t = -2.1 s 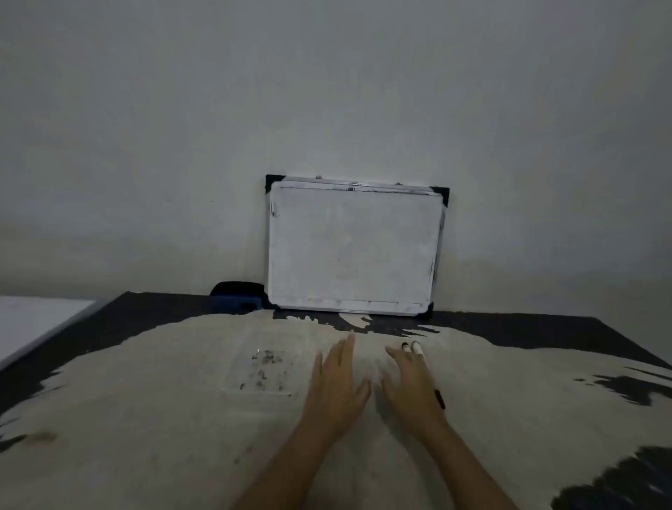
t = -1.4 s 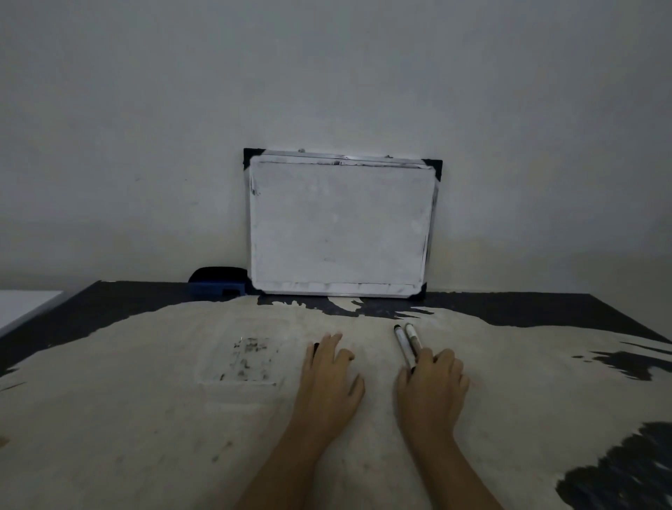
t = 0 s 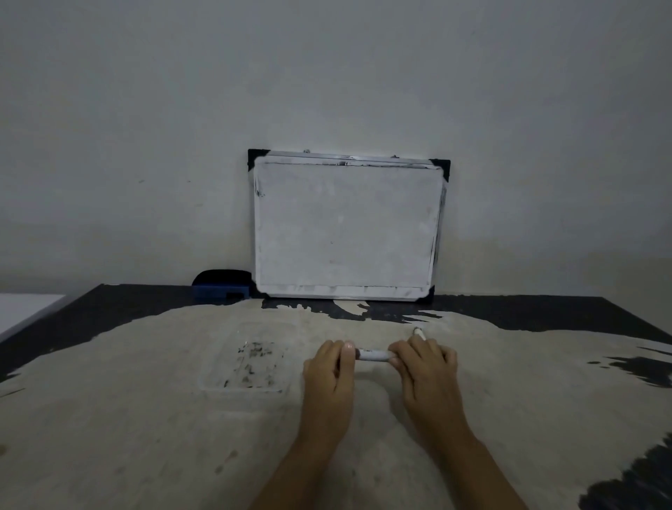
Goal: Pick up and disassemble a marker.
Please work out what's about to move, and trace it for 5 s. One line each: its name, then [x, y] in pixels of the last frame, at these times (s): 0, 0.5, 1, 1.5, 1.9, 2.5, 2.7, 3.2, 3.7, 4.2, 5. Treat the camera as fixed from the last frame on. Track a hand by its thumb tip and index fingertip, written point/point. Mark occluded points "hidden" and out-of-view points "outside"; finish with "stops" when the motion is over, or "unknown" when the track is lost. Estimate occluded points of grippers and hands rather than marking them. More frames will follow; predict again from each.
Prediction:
grey-white marker with black cap: [386, 356] [418, 354] [418, 360] [412, 353] [396, 341] [438, 339] [426, 338] [420, 343] [428, 337] [404, 343] [423, 351]
small black end plug: [356, 354] [363, 354] [370, 382] [299, 345] stops
left hand: [350, 343]/[362, 363] [360, 352]/[360, 369] [378, 373]/[370, 356] [394, 379]/[383, 351] [385, 364]/[381, 363] [381, 365]/[374, 345] [368, 364]/[365, 341] [368, 364]/[366, 341] [345, 337]/[363, 329] [318, 338]/[344, 332] [378, 365]/[386, 353]
right hand: [398, 354]/[388, 358] [423, 369]/[421, 358] [426, 369]/[412, 356] [410, 350]/[402, 350] [422, 351]/[410, 318] [409, 339]/[410, 335] [398, 341]/[400, 333] [401, 343]/[401, 338] [405, 338]/[403, 336] [386, 346]/[385, 354] [411, 344]/[408, 338]

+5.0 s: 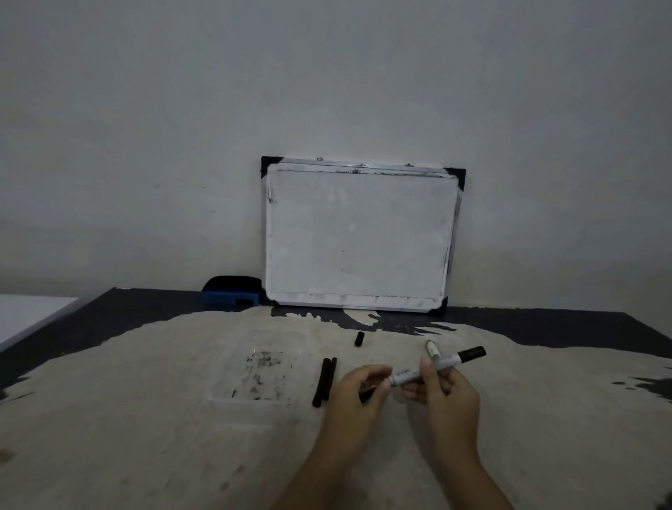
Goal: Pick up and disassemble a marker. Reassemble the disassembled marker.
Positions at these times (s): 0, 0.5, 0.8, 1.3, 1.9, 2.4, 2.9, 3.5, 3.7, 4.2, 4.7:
grey-white marker with black cap: [437, 366] [452, 365] [422, 364] [409, 360] [409, 355] [403, 351] [373, 360] [304, 307] [302, 309] [306, 313] [322, 299]
black ink cartridge: [368, 394] [355, 363] [360, 368] [350, 359] [273, 344] [270, 357] [266, 379] [266, 379] [266, 379] hidden hidden
black ink cartridge: [331, 376] [331, 376] [331, 376] [331, 376] [331, 376] [331, 376] [331, 376] [331, 376] [324, 380] [345, 381] [395, 277]
left hand: [390, 379]/[399, 367] [364, 358]/[371, 347] [383, 368]/[385, 365] [371, 356]/[374, 353] [262, 341]/[255, 322] [325, 311]/[323, 302] [364, 341]/[368, 333] [298, 292]/[297, 291] [298, 294]/[297, 293] [302, 299]/[299, 296] [339, 297]/[345, 283]
right hand: [425, 359]/[421, 352] [439, 354]/[429, 351] [409, 361]/[401, 360] [411, 367]/[413, 349] [405, 369]/[413, 362] [394, 361]/[398, 362] [365, 368]/[365, 357] [331, 394]/[320, 379] [329, 399]/[325, 384] [351, 382]/[345, 379] [415, 301]/[407, 289]

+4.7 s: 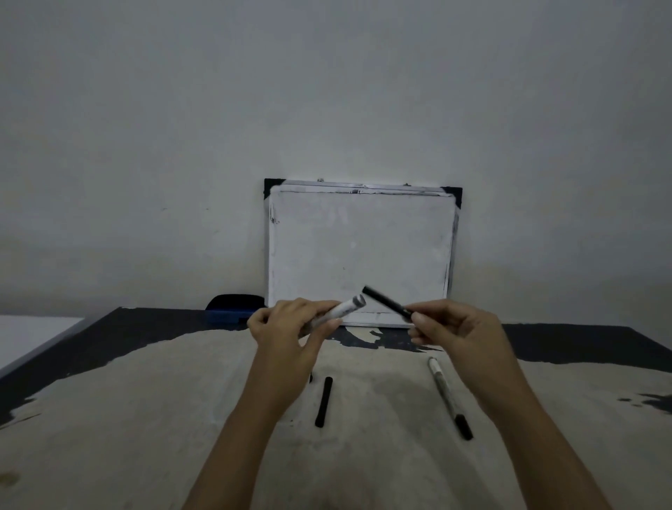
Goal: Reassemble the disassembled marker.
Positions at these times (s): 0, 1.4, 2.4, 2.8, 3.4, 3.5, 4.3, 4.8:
grey-white marker with black cap: [323, 319] [272, 323] [261, 320] [277, 307] [298, 304] [298, 303] [370, 319] [457, 385]
small black end plug: [311, 376] [311, 376] [358, 330] [357, 322] [356, 322] [357, 322] [371, 293] [441, 358]
left hand: [340, 316]/[345, 302] [303, 322]/[307, 313] [306, 329]/[307, 317] [328, 324]/[332, 314] [333, 329]/[343, 314] [335, 329]/[344, 314] [371, 342]/[371, 325] [404, 436]/[391, 387]
right hand: [413, 320]/[405, 307] [342, 359]/[340, 337] [357, 338]/[352, 327] [364, 326]/[359, 318] [359, 325]/[355, 314] [360, 324]/[356, 314] [374, 356]/[378, 367] [461, 398]/[477, 406]

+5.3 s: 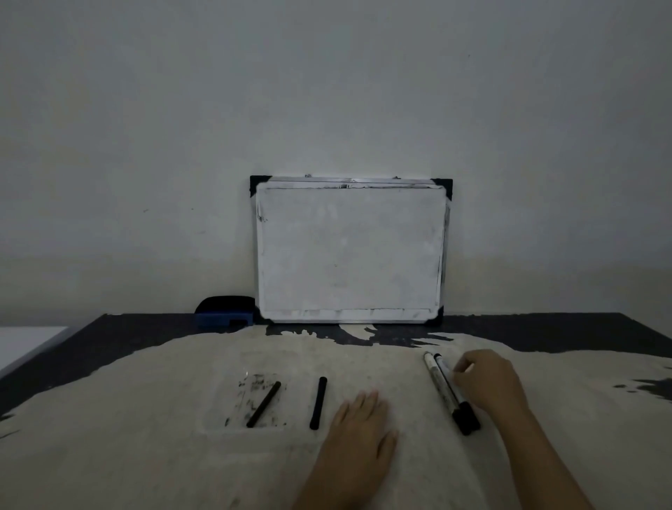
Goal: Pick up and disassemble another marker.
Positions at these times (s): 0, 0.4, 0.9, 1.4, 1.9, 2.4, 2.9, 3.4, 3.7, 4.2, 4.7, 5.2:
white marker with red label and black cap: [446, 393] [438, 388] [375, 351] [369, 317] [408, 293] [432, 366] [406, 317] [398, 327] [404, 311] [452, 264] [417, 280] [402, 315]
white and black end plug: [427, 356] [417, 356] [332, 298] [328, 282] [307, 289] [374, 409] [368, 418] stops
left hand: [397, 437]/[386, 383] [395, 405]/[394, 408] [323, 301]/[352, 282] [328, 272]/[354, 281] [296, 264]/[313, 263] [372, 404]/[377, 395] [353, 325]/[391, 338] [356, 338]/[387, 355] [366, 334]/[385, 344] [342, 339]/[374, 348] [350, 346]/[382, 355] [347, 338]/[380, 355]
right hand: [451, 366]/[454, 377] [430, 380]/[450, 387] [375, 350]/[370, 364] [374, 309]/[374, 341] [402, 294]/[407, 297] [426, 375]/[432, 364] [406, 326]/[398, 323] [403, 331]/[394, 330] [414, 299]/[419, 243] [423, 257]/[430, 260] [382, 290]/[394, 292] [386, 302]/[398, 312]

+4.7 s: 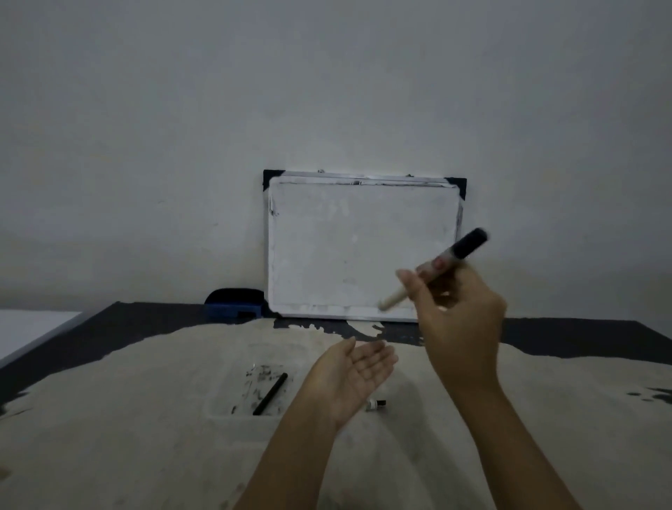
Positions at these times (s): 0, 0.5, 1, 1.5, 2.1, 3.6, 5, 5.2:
white marker with red label and black cap: [434, 269] [416, 304] [428, 338] [419, 364] [418, 363] [424, 338] [401, 349] [399, 346]
black ink cartridge: hidden hidden hidden hidden hidden [374, 355] [277, 367] [271, 370]
left hand: [359, 340]/[391, 351] [356, 332]/[389, 351] [342, 334]/[370, 344] [353, 351]/[370, 355] [363, 357]/[377, 361] [370, 344]/[380, 350] [268, 357]/[268, 353] [303, 342]/[293, 329]
right hand: [394, 283]/[406, 286] [397, 297]/[409, 308] [410, 334]/[415, 342] [402, 363]/[403, 367] [408, 352]/[402, 361] [415, 327]/[408, 336] [381, 345]/[379, 330] [376, 340]/[375, 326]

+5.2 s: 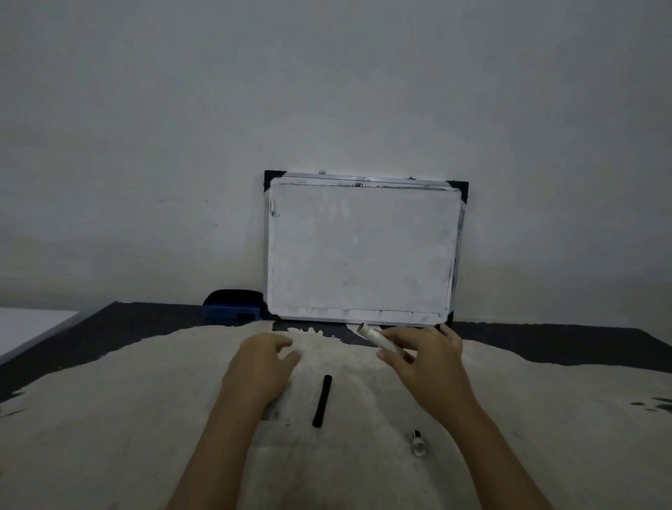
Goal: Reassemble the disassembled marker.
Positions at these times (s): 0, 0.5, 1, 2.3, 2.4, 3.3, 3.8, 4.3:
white marker with red label and black cap: [399, 350] [342, 330] [296, 320] [323, 323] [322, 322] [337, 341] [338, 354] [340, 347]
white and black end plug: [418, 444] [418, 444] [418, 444] [418, 444] [418, 444] [418, 444] [402, 389] [386, 334]
black ink cartridge: [322, 401] [322, 401] [322, 401] [384, 290] [381, 292] hidden hidden hidden
black ink cartridge: [268, 372] [245, 382] stops
left hand: [301, 344]/[292, 331] [347, 307]/[345, 299] [300, 295]/[298, 286] [353, 310]/[352, 292] [351, 313]/[349, 294] [366, 337]/[368, 320] [367, 351]/[367, 331] [372, 348]/[376, 333]
right hand: [375, 343]/[375, 329] [335, 359]/[362, 317] [332, 403]/[308, 390] [398, 286]/[401, 267] [403, 287]/[399, 271] [393, 381]/[403, 380] [407, 423]/[411, 412] [391, 330]/[385, 332]

